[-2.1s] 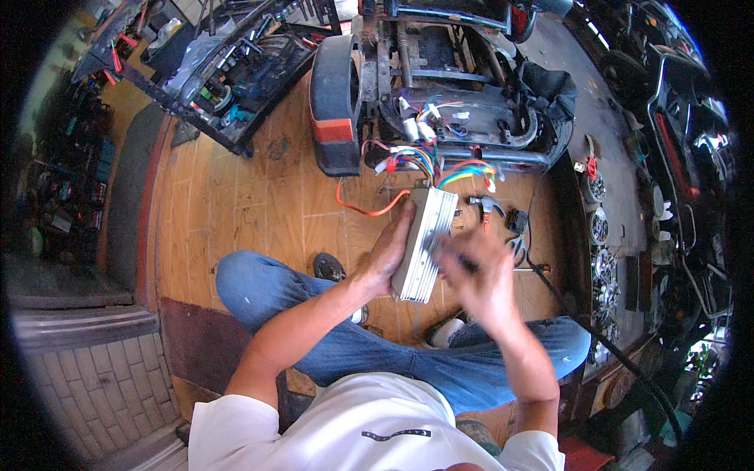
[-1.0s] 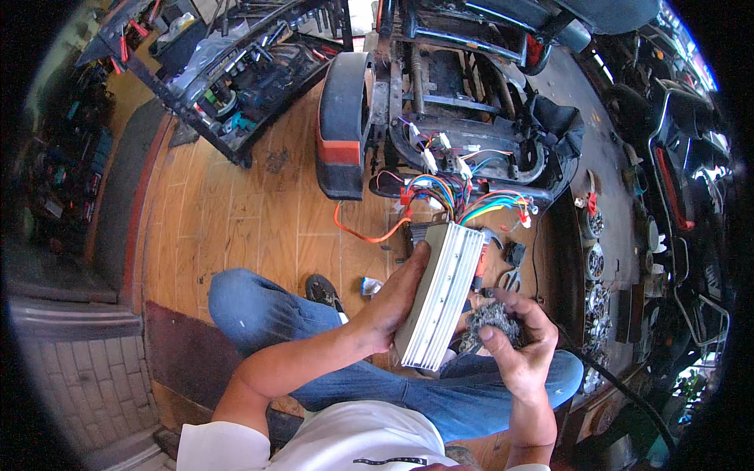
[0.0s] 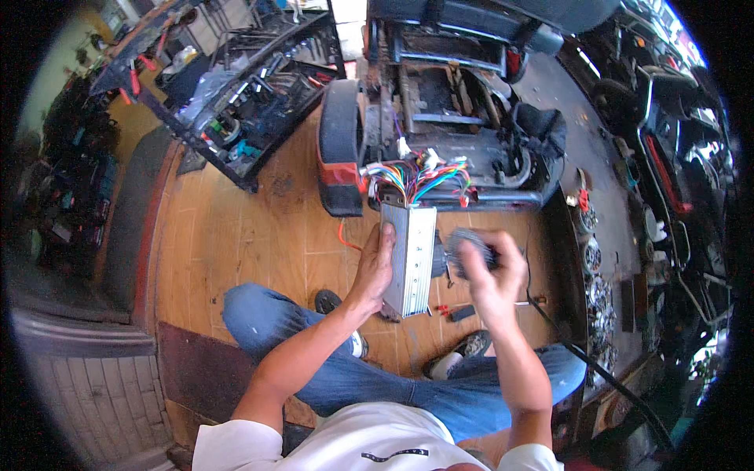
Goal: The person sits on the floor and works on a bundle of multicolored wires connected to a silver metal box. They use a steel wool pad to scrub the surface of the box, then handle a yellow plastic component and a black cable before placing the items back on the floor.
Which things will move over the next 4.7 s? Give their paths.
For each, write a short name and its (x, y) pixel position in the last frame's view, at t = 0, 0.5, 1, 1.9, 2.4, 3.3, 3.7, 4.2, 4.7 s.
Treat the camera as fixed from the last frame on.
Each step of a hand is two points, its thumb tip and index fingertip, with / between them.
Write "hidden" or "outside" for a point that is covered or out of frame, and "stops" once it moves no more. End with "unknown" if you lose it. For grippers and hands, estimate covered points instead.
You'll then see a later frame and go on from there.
silver metal controller box with multicolored wires: (409, 259) (403, 246) (405, 272) (411, 263) (402, 262) (419, 269) (411, 264) (410, 212) (401, 221)
steel wool pad: (468, 251) (492, 281) (478, 290) (464, 264) (441, 266) (473, 312) (469, 307) (430, 292) (428, 281)
left hand: (389, 226)/(408, 227) (384, 215)/(398, 216) (382, 227)/(425, 246) (402, 234)/(400, 231) (397, 234)/(392, 231) (392, 234)/(441, 246) (382, 233)/(434, 251) (404, 243)/(419, 241) (392, 230)/(407, 239)
right hand: (460, 245)/(466, 241) (488, 275)/(493, 276) (476, 286)/(478, 283) (457, 262)/(465, 253) (437, 258)/(440, 247) (468, 308)/(474, 299) (465, 308)/(473, 288) (428, 302)/(432, 278) (423, 282)/(426, 270)

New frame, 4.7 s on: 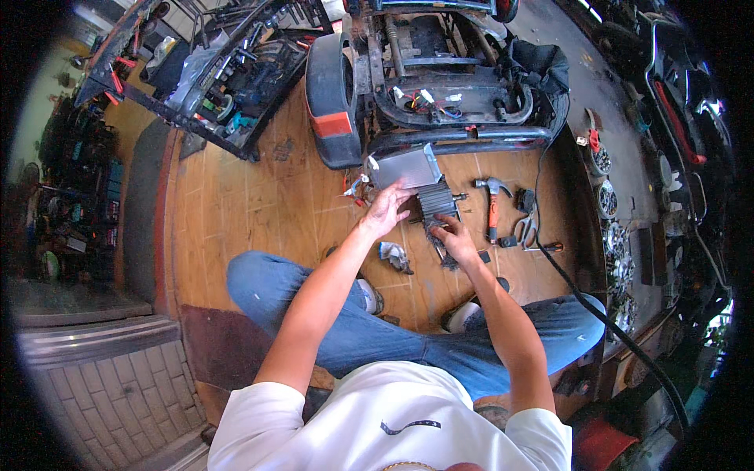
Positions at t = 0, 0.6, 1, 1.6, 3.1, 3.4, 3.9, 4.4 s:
silver metal controller box with multicolored wires: (404, 168) (406, 174) (403, 213) (414, 238) (401, 222) (407, 234) (417, 234) (404, 231)
steel wool pad: (438, 228) (440, 231) (422, 217) (461, 261) (445, 285) (448, 249) (446, 253) (463, 237)
left hand: (394, 178)/(412, 186) (387, 157)/(405, 165) (388, 195)/(411, 199) (423, 281)/(430, 228) (415, 245)/(383, 193) (419, 262)/(399, 200) (416, 254)/(410, 201) (420, 249)/(399, 192)
right hand: (433, 229)/(436, 218) (434, 228)/(439, 221) (428, 227)/(426, 215) (453, 263)/(459, 249) (449, 275)/(443, 261) (443, 240)/(440, 237) (441, 240)/(441, 236) (454, 235)/(450, 232)

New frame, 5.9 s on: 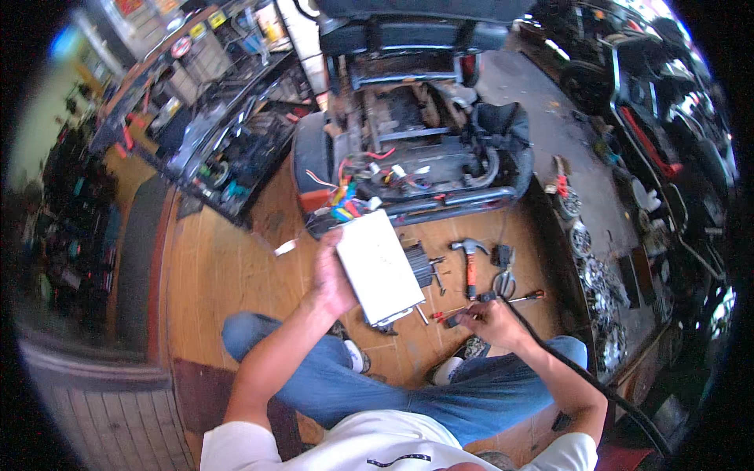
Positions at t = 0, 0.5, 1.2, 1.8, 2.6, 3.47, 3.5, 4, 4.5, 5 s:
silver metal controller box with multicolored wires: (378, 266) (396, 288) (398, 278) (403, 287) (388, 342) (413, 328) (412, 328) (392, 300) stops
left hand: (337, 230)/(381, 224) (384, 274)/(388, 255) (378, 257)/(377, 235) (364, 242)/(386, 243) (424, 324)/(434, 310) (424, 340)/(418, 328) (424, 339)/(418, 327) (370, 253)/(378, 254) (357, 244)/(373, 248) (361, 247)/(378, 248)
right hand: (461, 319)/(467, 316) (403, 334)/(418, 274) (410, 310)/(427, 258) (410, 322)/(430, 275) (417, 317)/(409, 276) (426, 308)/(427, 314) (426, 307)/(426, 313) (440, 279)/(448, 258) (403, 343)/(421, 279) (403, 342)/(421, 281)

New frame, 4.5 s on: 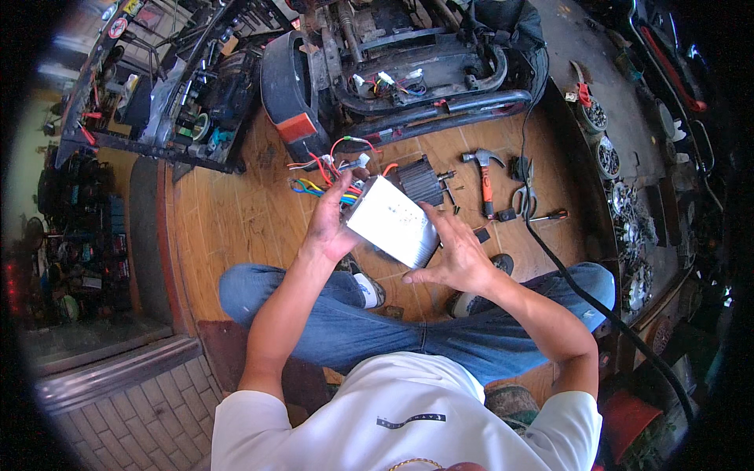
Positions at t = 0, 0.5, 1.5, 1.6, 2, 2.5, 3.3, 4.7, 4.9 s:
silver metal controller box with multicolored wires: (392, 223) (392, 225) (351, 202) (356, 204) (352, 208) (354, 210) (363, 242) (373, 239) (373, 239)
left hand: (343, 171)/(363, 173) (347, 174)/(370, 172) (303, 158)/(319, 155) (306, 158)/(322, 155) (299, 161)/(317, 159) (304, 163)/(320, 160) (345, 209)/(350, 210) (428, 199)/(409, 159) (421, 198)/(412, 168)
right hand: (411, 281)/(426, 203) (411, 279)/(426, 205) (629, 373)/(648, 347) (622, 402)/(642, 383) (596, 443)/(615, 429) (613, 449)/(634, 436) (602, 137)/(602, 126) (480, 243)/(479, 233) (476, 248)/(475, 237)

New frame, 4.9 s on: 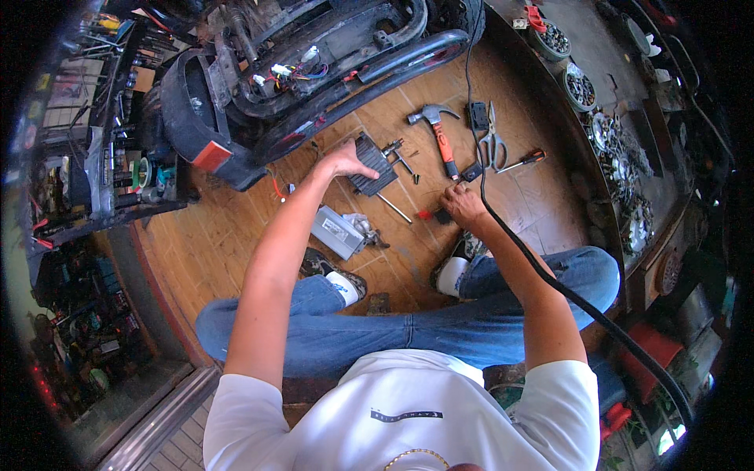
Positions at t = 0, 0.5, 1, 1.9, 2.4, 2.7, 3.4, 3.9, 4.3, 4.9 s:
steel wool pad: hidden hidden hidden hidden hidden hidden (640, 98) (326, 125) (325, 141) (325, 197)
yellow and black plastic terminal block: (443, 215) (409, 224) (237, 255) (110, 185) (137, 213) (240, 279) (347, 98) (189, 237) (192, 251) (245, 191)
left hand: (374, 176)/(360, 144) (384, 179)/(363, 142) (294, 216)/(294, 203) (124, 185)/(130, 177) (141, 233)/(153, 190) (287, 223)/(374, 199) (342, 115)/(375, 102) (288, 166)/(279, 113) (296, 170)/(288, 121) (292, 156)/(299, 126)
right hand: (451, 210)/(446, 199) (426, 236)/(426, 224) (334, 202)/(333, 202) (395, 211)/(397, 210) (444, 228)/(446, 215) (539, 180)/(543, 175) (634, 110)/(642, 88) (331, 149)/(322, 116) (308, 145)/(311, 128) (311, 170)/(313, 158)

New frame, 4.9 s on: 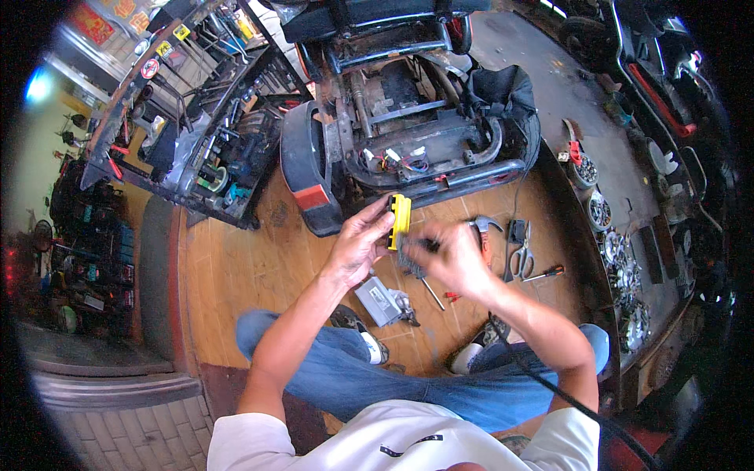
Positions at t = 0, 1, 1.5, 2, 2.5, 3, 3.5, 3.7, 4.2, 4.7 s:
steel wool pad: (415, 254) (487, 214) (434, 261) (435, 257) (499, 196) (524, 221) (478, 229) (491, 217) (489, 236) (440, 254)
yellow and black plastic terminal block: (399, 223) (424, 253) (410, 235) (411, 238) (423, 245) (433, 238) (443, 266) (440, 272) (423, 250) (421, 259)
left hand: (395, 221)/(401, 202) (395, 242)/(416, 213) (398, 232)/(407, 205) (400, 234)/(410, 214) (398, 234)/(429, 229) (436, 255)/(428, 207) (444, 299)/(445, 248) (446, 294)/(445, 246) (430, 263)/(425, 244) (419, 245)/(425, 239)
right hand: (412, 233)/(413, 226) (480, 211)/(479, 193) (435, 246)/(433, 241) (431, 242)/(433, 233) (498, 191)/(499, 185) (529, 210)/(528, 205) (479, 232)/(483, 221) (486, 223)/(490, 214) (482, 238)/(485, 230) (454, 253)/(454, 241)

